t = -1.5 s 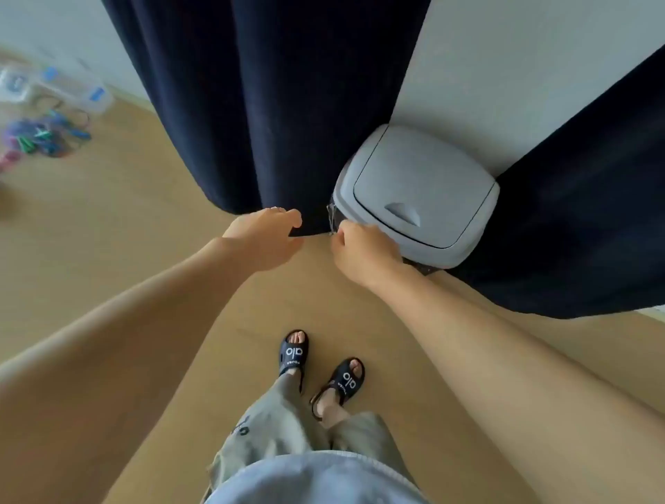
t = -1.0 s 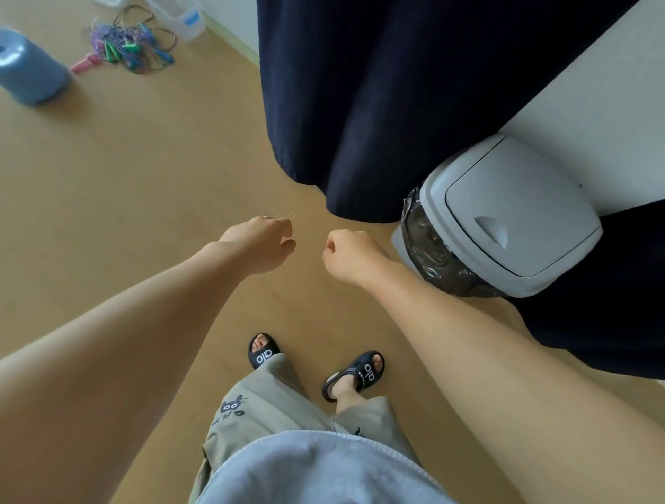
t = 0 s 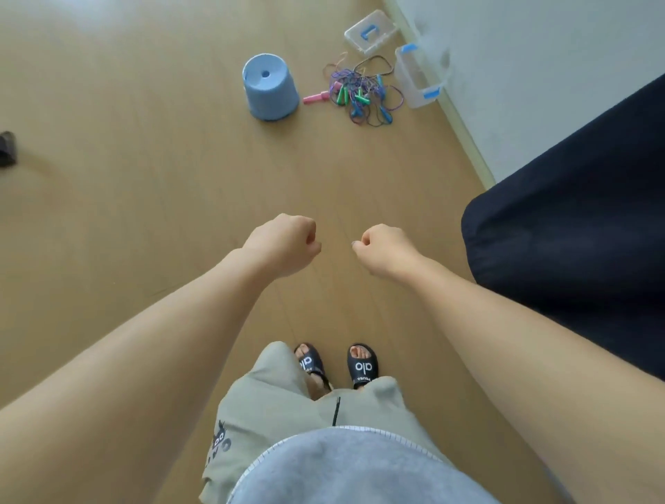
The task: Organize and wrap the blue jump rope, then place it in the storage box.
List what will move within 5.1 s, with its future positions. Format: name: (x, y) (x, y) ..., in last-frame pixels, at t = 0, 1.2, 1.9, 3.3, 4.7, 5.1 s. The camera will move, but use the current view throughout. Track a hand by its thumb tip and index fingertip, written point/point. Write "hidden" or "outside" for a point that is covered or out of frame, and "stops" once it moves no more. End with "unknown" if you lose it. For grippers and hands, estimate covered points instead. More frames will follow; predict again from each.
blue jump rope with green handles: (359, 95) (359, 95) (359, 95) (360, 86) (361, 36) (365, 5)
left hand: (311, 238)/(302, 249) outside outside (348, 59)/(351, 64) (358, 31)/(349, 37) outside
right hand: (362, 243)/(370, 256) outside outside (354, 81)/(357, 82) (366, 14)/(368, 13) (358, 16)/(378, 4)

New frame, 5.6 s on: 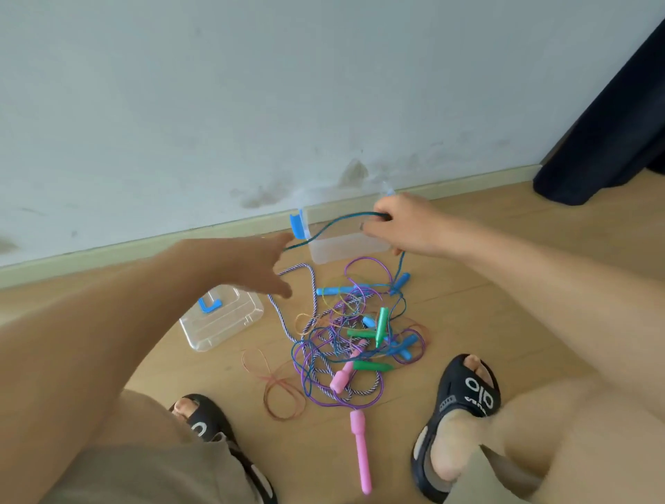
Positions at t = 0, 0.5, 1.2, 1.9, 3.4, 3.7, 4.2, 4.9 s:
blue jump rope with green handles: (338, 220) (324, 225) (309, 179) (308, 164) (288, 179) (306, 194) (290, 220) (292, 215)
left hand: (293, 290)/(295, 247) (265, 234)/(247, 251) (286, 258)/(288, 238) (315, 230)/(310, 221) (328, 181)/(308, 210) (316, 200)/(292, 234) (311, 183)/(294, 212) (313, 184)/(294, 216)
right hand: (366, 228)/(384, 233) (380, 225)/(379, 233) (334, 192)/(326, 191) (319, 182)/(309, 170) (303, 152)/(297, 142) (404, 74)/(399, 57) (289, 168)/(288, 178) (294, 140)/(277, 149)

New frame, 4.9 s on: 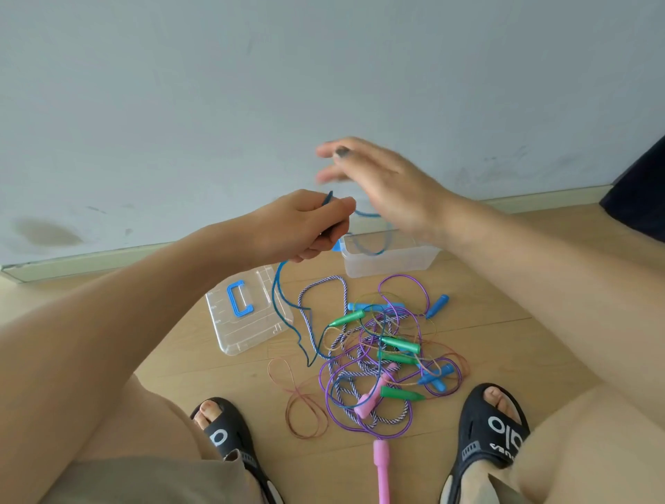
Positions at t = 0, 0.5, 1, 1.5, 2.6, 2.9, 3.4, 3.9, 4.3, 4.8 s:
blue jump rope with green handles: (327, 234) (341, 210) (321, 250) (331, 210) (350, 200) (359, 228) (346, 185) (353, 202) (342, 177) (360, 191)
left hand: (352, 204)/(330, 237) (334, 205)/(308, 237) (356, 191)/(329, 227) (326, 196)/(303, 228) (313, 202)/(285, 233) (353, 202)/(329, 237) (319, 182)/(296, 223) (344, 172)/(333, 216) (315, 170)/(298, 213) (348, 169)/(325, 214)
right hand: (336, 158)/(318, 165) (380, 157)/(398, 165) (330, 165)/(334, 206) (420, 136)/(421, 134) (424, 161)/(430, 162) (340, 169)/(336, 196) (386, 141)/(402, 144) (339, 161)/(333, 181) (378, 157)/(373, 140) (341, 134)/(330, 161)

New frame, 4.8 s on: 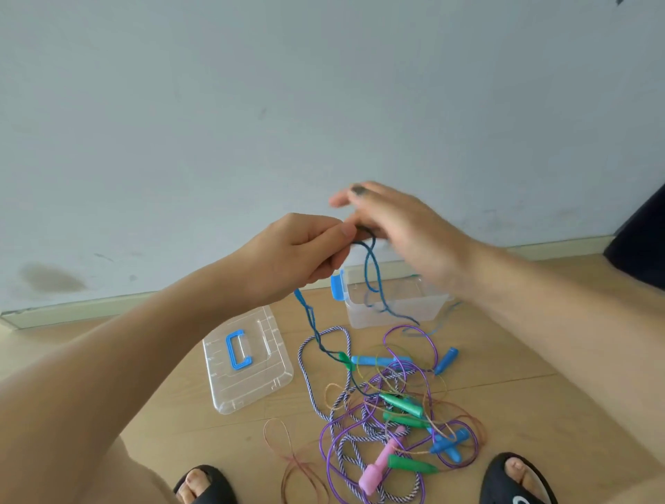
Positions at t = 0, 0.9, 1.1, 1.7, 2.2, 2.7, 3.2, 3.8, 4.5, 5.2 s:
blue jump rope with green handles: (364, 247) (346, 234) (340, 272) (341, 250) (331, 241) (332, 247) (332, 261) (333, 259) (330, 251) (336, 261)
left hand: (352, 226)/(329, 270) (330, 223)/(311, 262) (346, 227)/(330, 268) (334, 233)/(315, 271) (302, 240)/(279, 275) (331, 235)/(310, 272) (316, 245)/(303, 280) (315, 244)/(299, 280) (302, 245)/(276, 277) (324, 255)/(303, 286)
right hand: (345, 194)/(334, 218) (388, 196)/(384, 213) (328, 208)/(331, 243) (384, 193)/(371, 211) (403, 203)/(410, 206) (332, 234)/(328, 238) (359, 264)/(372, 278) (392, 247)/(392, 255) (418, 238)/(405, 236) (360, 260)/(350, 254)

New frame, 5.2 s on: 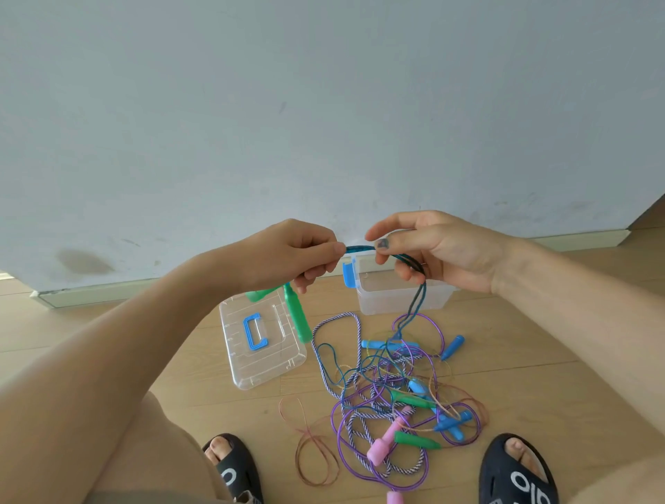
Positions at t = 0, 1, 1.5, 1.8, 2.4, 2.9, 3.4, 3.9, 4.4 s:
blue jump rope with green handles: (353, 249) (370, 272) (348, 264) (345, 244) (345, 272) (364, 296) (377, 299) (337, 226) (359, 266)
left hand: (342, 244)/(323, 271) (356, 257)/(339, 281) (346, 284)/(317, 278) (332, 263)/(311, 266) (336, 277)/(324, 274) (383, 310)/(359, 285) (388, 312)/(353, 311) (345, 221)/(334, 246) (365, 274)/(350, 266)
right hand: (375, 249)/(365, 243) (355, 257)/(352, 267) (355, 245)/(365, 264) (371, 229)/(369, 248) (358, 294)/(366, 301) (364, 287)/(385, 309) (362, 274)/(384, 288) (361, 245)/(363, 273) (364, 250)/(390, 274)

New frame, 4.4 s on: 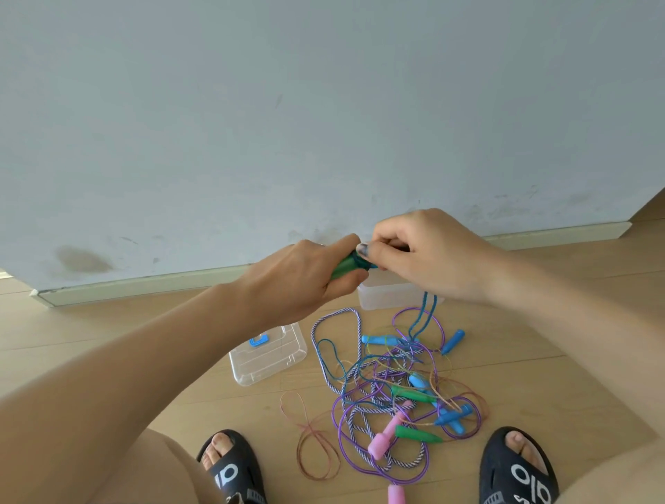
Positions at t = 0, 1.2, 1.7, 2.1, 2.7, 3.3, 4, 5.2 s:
blue jump rope with green handles: (356, 262) (345, 227) (342, 253) (391, 292) (339, 244) (376, 287) (336, 234) (319, 228)
left hand: (363, 269)/(348, 262) (339, 250)/(327, 260) (329, 266)/(314, 269) (373, 302)/(358, 292) (333, 257)/(307, 271) (352, 290)/(342, 282) (320, 257)/(305, 265) (309, 259)/(301, 271)
right hand: (361, 245)/(388, 270) (356, 244)/(382, 271) (349, 234)/(392, 257) (347, 235)/(396, 247) (356, 265)/(378, 301) (345, 237)/(400, 245) (346, 265)/(374, 298) (347, 273)/(386, 303)

